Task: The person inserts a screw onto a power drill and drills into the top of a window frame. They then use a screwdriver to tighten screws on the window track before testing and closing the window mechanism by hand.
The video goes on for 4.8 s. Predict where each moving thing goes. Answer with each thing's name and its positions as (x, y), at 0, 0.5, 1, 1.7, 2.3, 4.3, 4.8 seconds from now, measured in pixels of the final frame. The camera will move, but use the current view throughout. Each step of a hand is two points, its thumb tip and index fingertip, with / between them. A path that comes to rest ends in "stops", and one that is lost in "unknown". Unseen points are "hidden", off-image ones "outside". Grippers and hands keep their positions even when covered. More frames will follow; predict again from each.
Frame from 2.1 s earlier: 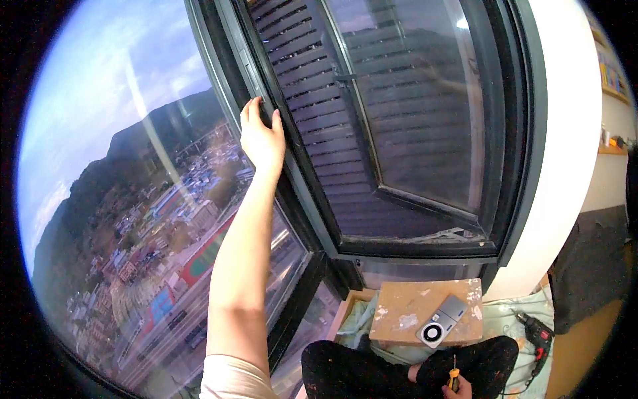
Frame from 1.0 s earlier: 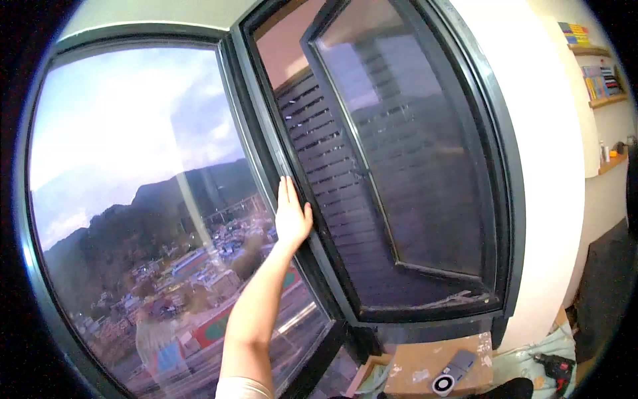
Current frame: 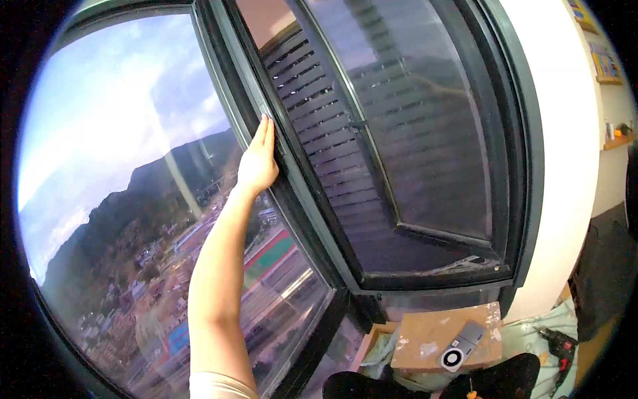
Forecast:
left hand: (267, 161)/(271, 123) (279, 149)/(274, 140) (279, 149)/(274, 141) (281, 145)/(275, 138) (300, 158)/(292, 156) (289, 181)/(284, 162) unknown

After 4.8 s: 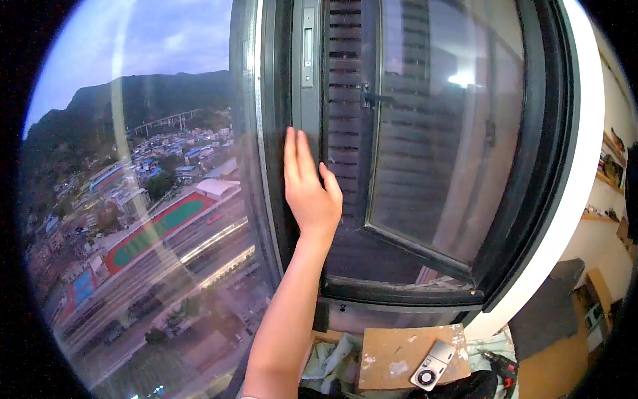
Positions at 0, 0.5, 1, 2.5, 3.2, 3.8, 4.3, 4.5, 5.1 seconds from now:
yellow and black screwdriver: outside outside outside (333, 150) (342, 115) (332, 101) (451, 359) (505, 339) (493, 356)

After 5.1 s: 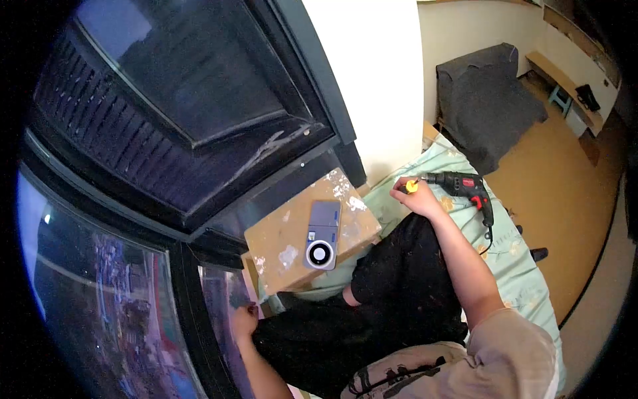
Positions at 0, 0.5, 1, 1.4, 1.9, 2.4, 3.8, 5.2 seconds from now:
yellow and black screwdriver: (412, 187) (401, 202) (395, 210) stops
right hand: (393, 193)/(396, 192) (387, 209)/(392, 203) (390, 217)/(392, 207) (389, 218)/(392, 209) (395, 215)/(392, 210) (393, 217)/(393, 210) (393, 216)/(392, 211) (394, 227)/(398, 210)

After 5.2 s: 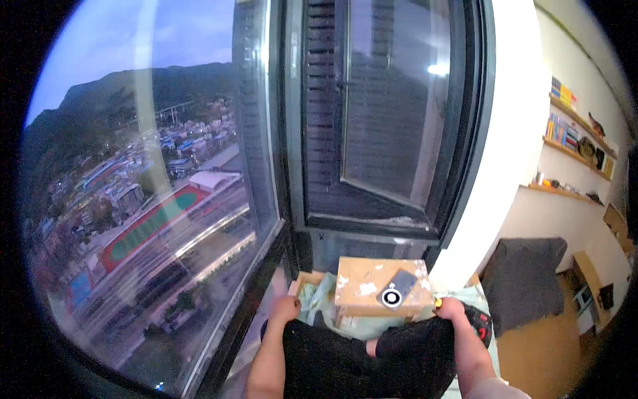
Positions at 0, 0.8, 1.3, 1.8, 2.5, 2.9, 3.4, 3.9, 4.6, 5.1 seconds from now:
left hand: (300, 304)/(297, 303) (302, 304)/(300, 302) (302, 304)/(301, 302) (303, 304)/(302, 301) (302, 298)/(299, 299) (298, 308)/(296, 305) (297, 312)/(289, 304) (299, 308)/(291, 304) (294, 301)/(284, 303) (470, 173)/(491, 143)

